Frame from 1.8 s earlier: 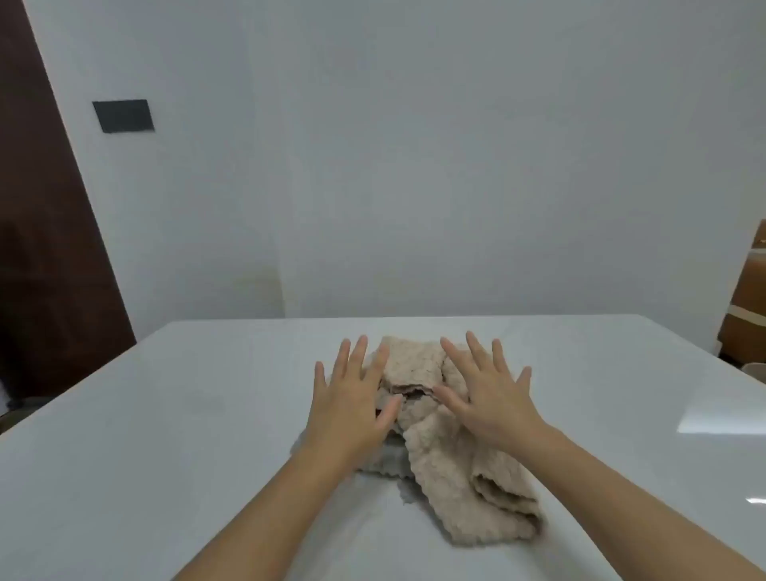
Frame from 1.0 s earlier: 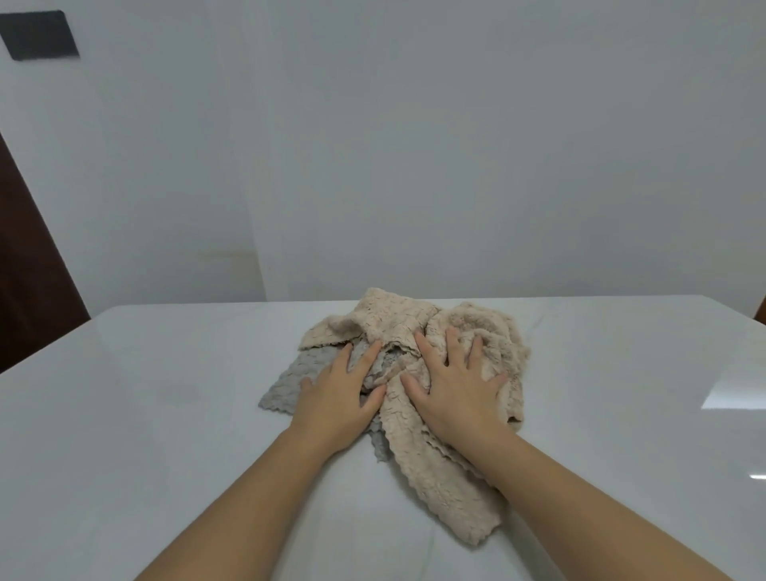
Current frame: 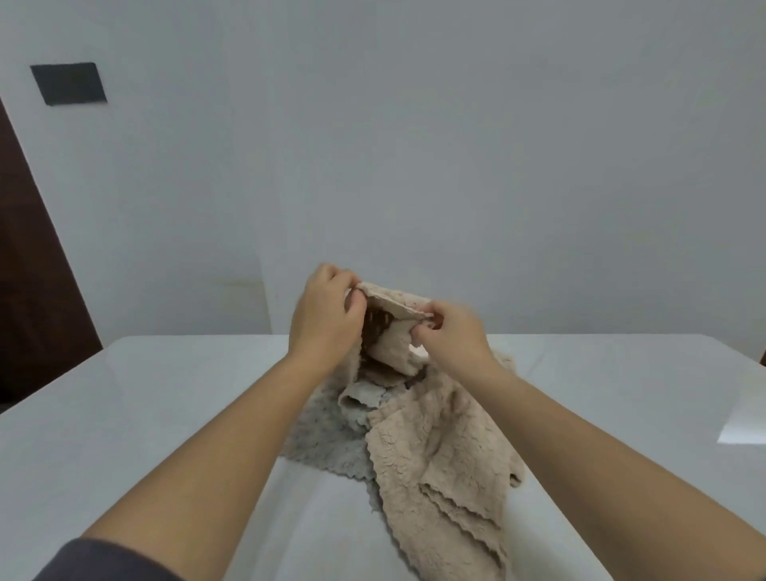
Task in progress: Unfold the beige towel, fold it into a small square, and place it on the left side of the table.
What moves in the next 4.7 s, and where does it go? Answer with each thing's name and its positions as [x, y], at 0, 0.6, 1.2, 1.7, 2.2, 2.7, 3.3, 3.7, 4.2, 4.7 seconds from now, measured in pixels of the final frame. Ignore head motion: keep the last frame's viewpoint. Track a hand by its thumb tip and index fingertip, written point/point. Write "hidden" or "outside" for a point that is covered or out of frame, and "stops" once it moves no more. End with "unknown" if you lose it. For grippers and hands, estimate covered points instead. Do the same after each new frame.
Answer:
beige textured towel: [389, 321] outside outside outside outside outside outside outside outside outside
left hand: [356, 283]/[360, 290] [302, 417]/[245, 439] [208, 563]/[226, 501] outside/[327, 552] outside outside outside outside outside [242, 578]/outside
right hand: [423, 328]/[413, 326] [388, 345]/[458, 428] [499, 517]/[492, 473] outside/[411, 556] outside outside outside outside outside outside

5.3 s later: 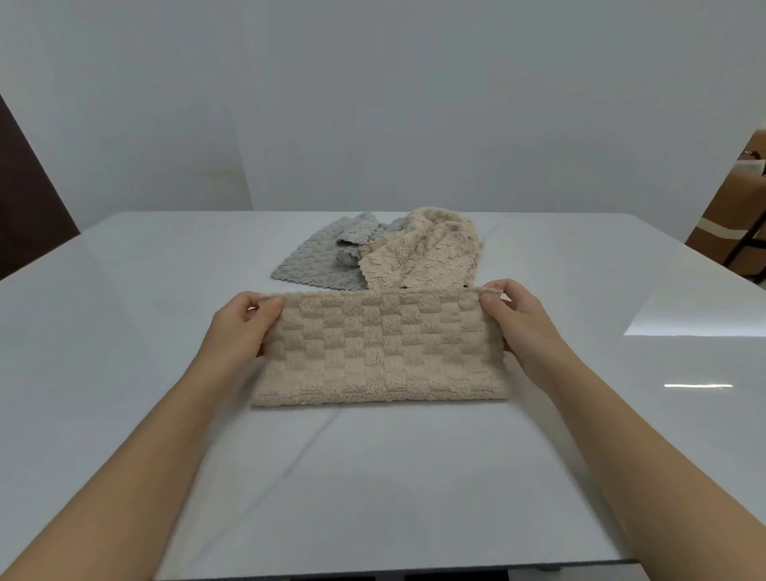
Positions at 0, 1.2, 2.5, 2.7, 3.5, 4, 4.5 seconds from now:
beige textured towel: [381, 347] [397, 395] [367, 398] [374, 397] [350, 402] [367, 409] [428, 397]
left hand: [279, 296]/[282, 309] [370, 374]/[360, 335] [278, 351]/[270, 325] [300, 352]/[279, 354] [254, 350]/[238, 362] [328, 292]/[328, 312] [404, 344]/[408, 322]
right hand: [483, 295]/[478, 298] [482, 348]/[490, 326] [418, 364]/[431, 321] [376, 377]/[388, 331] [339, 393]/[358, 345] [379, 319]/[365, 336] [453, 350]/[443, 348]

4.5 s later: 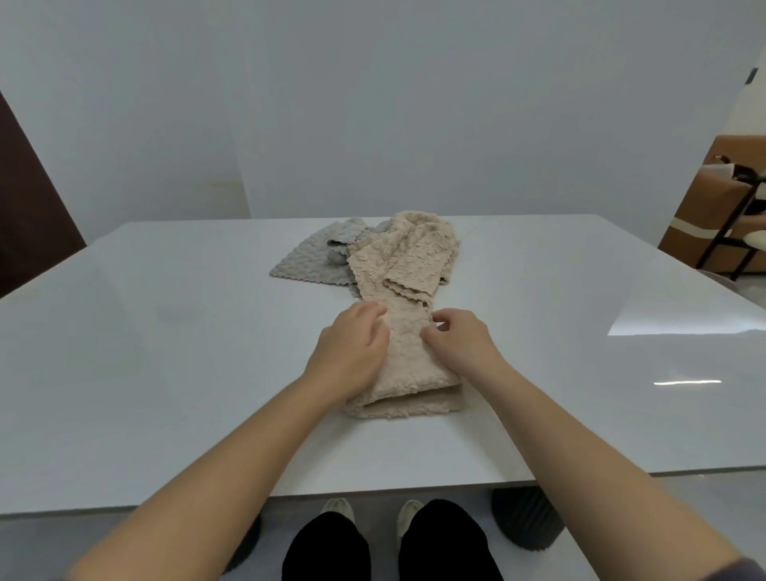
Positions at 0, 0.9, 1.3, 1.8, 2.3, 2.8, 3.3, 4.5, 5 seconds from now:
beige textured towel: [405, 365] [389, 379] [391, 385] [347, 373] [367, 372] stops
left hand: [382, 320]/[387, 303] [359, 346]/[359, 337] [364, 375]/[350, 376] [316, 361]/[292, 362] [360, 331]/[360, 305] [366, 344]/[361, 313] [368, 344]/[363, 314] [368, 339]/[360, 310] [360, 361]/[354, 324]
right hand: [425, 326]/[418, 325] [406, 350]/[397, 321] [397, 348]/[409, 319] [341, 337]/[349, 305] [401, 311]/[395, 293] [388, 363]/[393, 327] [401, 382]/[399, 331] [378, 393]/[375, 341] [376, 361]/[380, 325]

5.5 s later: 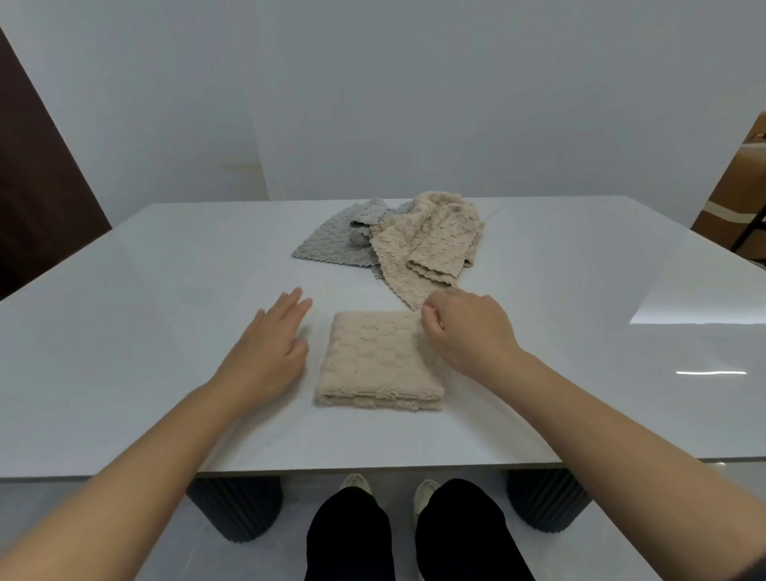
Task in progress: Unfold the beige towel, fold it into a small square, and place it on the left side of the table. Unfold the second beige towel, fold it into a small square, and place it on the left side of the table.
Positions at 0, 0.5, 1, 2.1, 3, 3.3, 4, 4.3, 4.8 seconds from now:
beige textured towel: [381, 358] [370, 358] [355, 329] [122, 279] [112, 281] [117, 279] [93, 279] stops
left hand: [307, 333]/[309, 291] [341, 322]/[324, 302] [325, 300]/[330, 305] [77, 261]/[78, 257] [96, 267]/[95, 254] [89, 258]/[71, 242] [323, 260]/[319, 242] [375, 251]/[368, 246] [390, 226]/[387, 222]
right hand: [429, 297]/[433, 316] [386, 349]/[396, 310] [375, 306]/[416, 270] [142, 264]/[154, 238] [113, 278]/[131, 256] [142, 270]/[158, 249] [359, 263]/[362, 244] [412, 263]/[407, 255] [443, 233]/[440, 212]

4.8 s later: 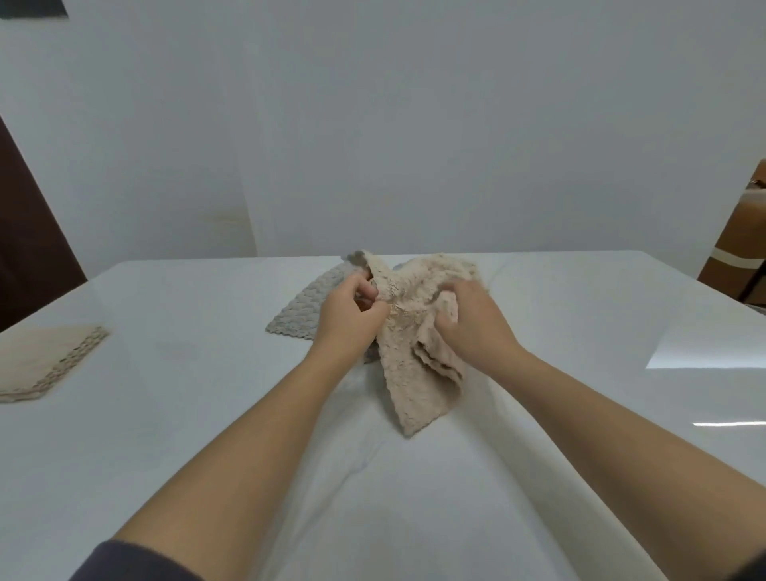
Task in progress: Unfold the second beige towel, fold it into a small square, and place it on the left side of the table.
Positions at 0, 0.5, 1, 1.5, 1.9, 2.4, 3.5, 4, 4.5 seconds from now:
beige textured towel: [421, 329] [367, 372] [394, 372] [381, 359] [393, 477] [391, 484] [393, 478] [383, 483] [387, 481]
left hand: [378, 305]/[374, 303] [342, 289]/[329, 281] [297, 399]/[293, 380] [176, 268]/[198, 275] [270, 372]/[272, 386] [363, 400]/[363, 362] [337, 508]/[326, 428] [320, 521]/[314, 431] [323, 501]/[306, 421]
right hand: [443, 311]/[438, 284] [395, 282]/[368, 267] [486, 246]/[482, 261] [533, 245]/[500, 265] [474, 362]/[483, 377] [394, 401]/[391, 363] [419, 400]/[425, 364] [351, 469]/[355, 408] [432, 473]/[434, 413]

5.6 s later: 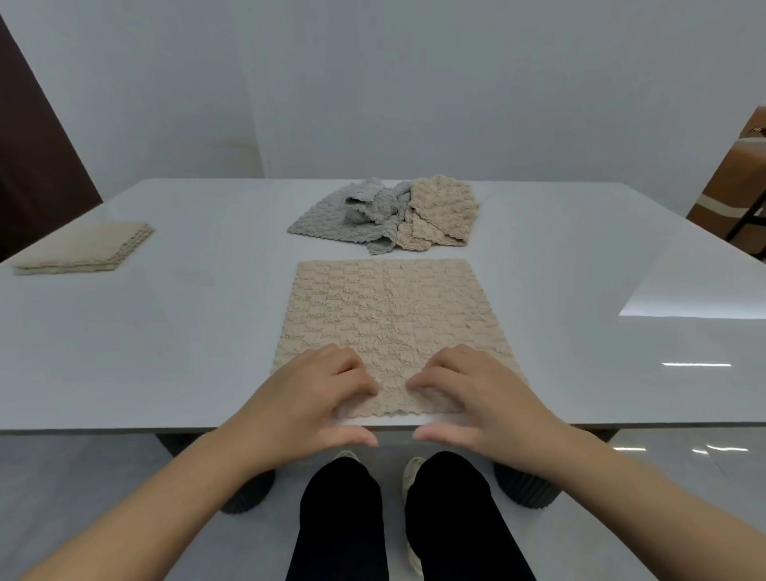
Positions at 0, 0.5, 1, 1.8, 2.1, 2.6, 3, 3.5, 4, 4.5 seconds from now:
beige textured towel: [389, 329] [386, 331] [386, 304] [382, 301] [382, 304] [383, 291] [388, 293] [394, 267] [396, 277] [393, 305]
left hand: [384, 434]/[377, 395] [317, 384]/[315, 383] [300, 272]/[299, 280] [315, 270]/[311, 271] [316, 268]/[314, 267] [302, 253]/[303, 252] [306, 267]/[313, 250] [292, 221]/[301, 228] [289, 220]/[286, 227] [292, 251]/[291, 262]
right hand: [410, 427]/[407, 388] [474, 386]/[464, 382] [472, 269]/[488, 289] [448, 281]/[456, 276] [446, 279]/[455, 278] [458, 255]/[472, 257] [464, 246]/[466, 254] [494, 206]/[488, 217] [498, 219]/[495, 231] [480, 253]/[483, 266]

